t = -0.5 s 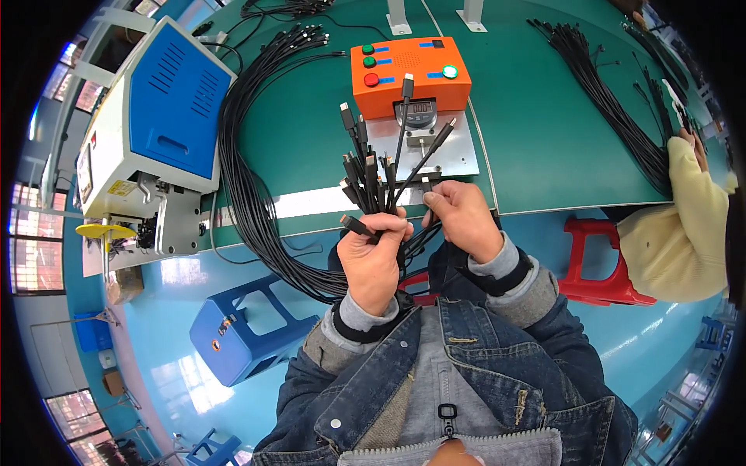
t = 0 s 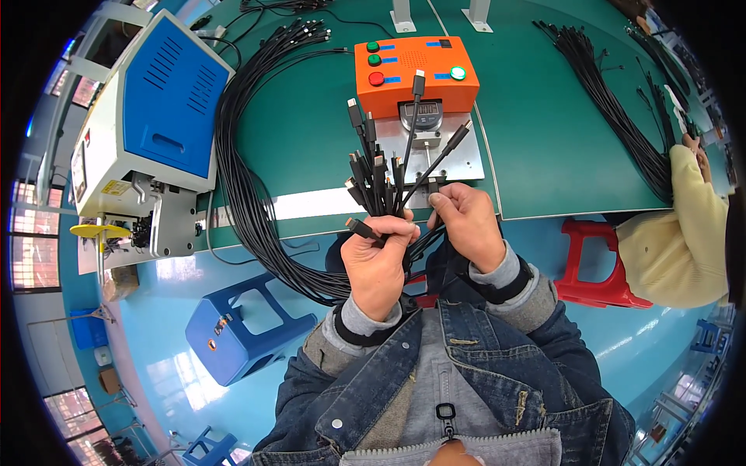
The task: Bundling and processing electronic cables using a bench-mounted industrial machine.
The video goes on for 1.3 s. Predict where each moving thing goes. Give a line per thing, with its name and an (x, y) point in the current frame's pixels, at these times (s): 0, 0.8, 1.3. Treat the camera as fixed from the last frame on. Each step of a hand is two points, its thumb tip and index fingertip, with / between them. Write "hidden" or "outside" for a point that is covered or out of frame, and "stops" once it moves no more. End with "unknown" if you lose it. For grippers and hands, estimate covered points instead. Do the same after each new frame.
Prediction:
bundle of black USB cables: (373, 202) (371, 197) (390, 238)
single black USB cable: (436, 225) (431, 221) (436, 277)
right hand: (434, 197)/(433, 205) (431, 191)/(429, 202) (449, 253)/(460, 258)

